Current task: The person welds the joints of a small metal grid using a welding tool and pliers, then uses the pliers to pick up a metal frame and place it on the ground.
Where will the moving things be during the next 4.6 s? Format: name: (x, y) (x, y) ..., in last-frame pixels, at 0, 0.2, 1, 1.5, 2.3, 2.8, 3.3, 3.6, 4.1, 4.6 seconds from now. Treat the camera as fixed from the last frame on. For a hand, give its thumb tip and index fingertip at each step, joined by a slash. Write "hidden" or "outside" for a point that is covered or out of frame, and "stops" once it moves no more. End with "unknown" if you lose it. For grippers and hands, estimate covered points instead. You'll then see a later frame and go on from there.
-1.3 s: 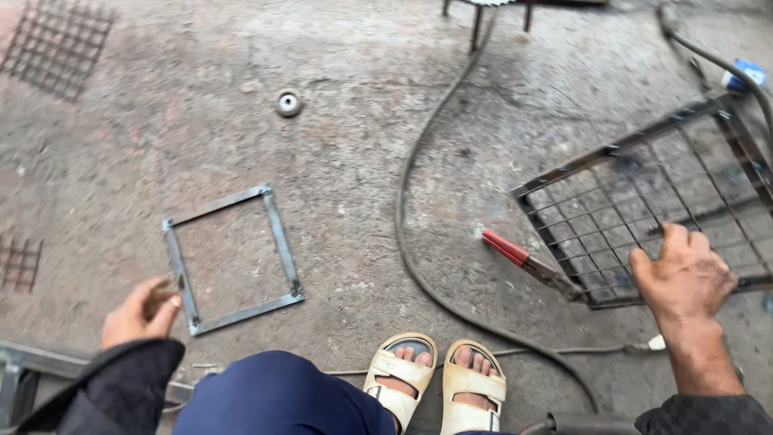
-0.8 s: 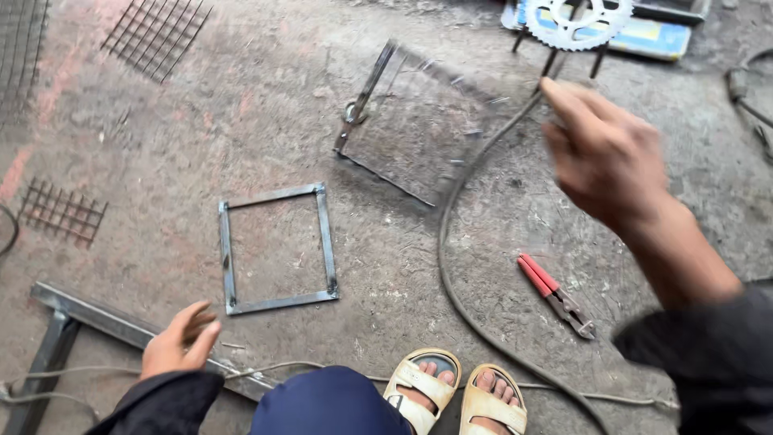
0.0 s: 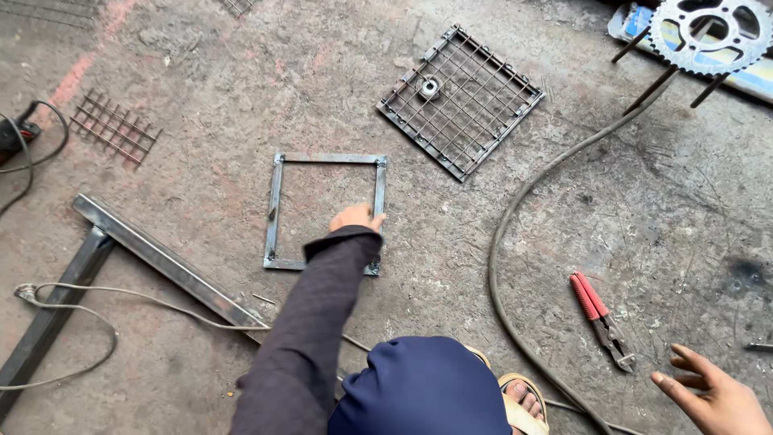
empty square metal frame: (326, 213) (327, 212) (308, 148) (520, 14) (679, 258) (645, 283) (631, 283) (625, 283) (659, 285) (701, 301)
red-handled pliers: (601, 320) (601, 320) (597, 316) (579, 316) (385, 221) stops
left hand: (383, 218)/(368, 212) (391, 220)/(371, 214) (325, 173)/(314, 190) (517, 71)/(507, 80) outside/(742, 244) (594, 232)/(573, 221) (575, 275)/(558, 256) (568, 270)/(556, 253) (575, 238)/(558, 218) (452, 112)/(446, 84)
right hand: (660, 381)/(682, 350) (659, 385)/(683, 357) (594, 340)/(623, 313) (580, 337)/(593, 322) (530, 355)/(526, 337) (679, 359)/(683, 350) (667, 343)/(683, 346) (663, 343)/(686, 340) (716, 340)/(702, 339) (633, 305)/(648, 299)

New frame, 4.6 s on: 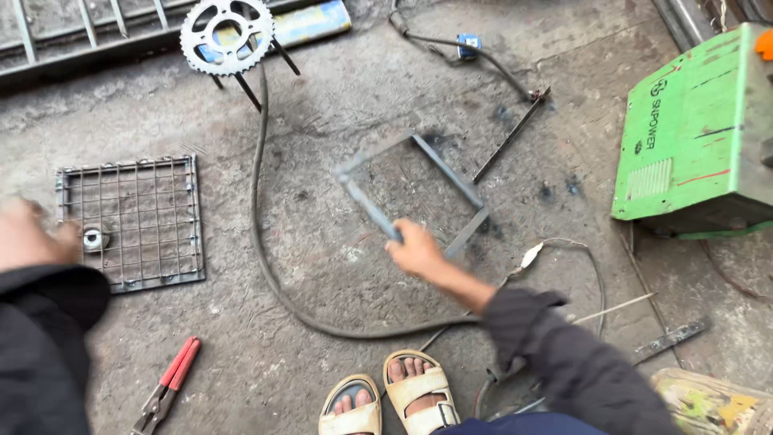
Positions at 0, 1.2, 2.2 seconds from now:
empty square metal frame: (413, 199) (439, 172) (439, 185)
right hand: (387, 242)/(393, 227) (442, 237)/(451, 223) (434, 254)/(436, 231)

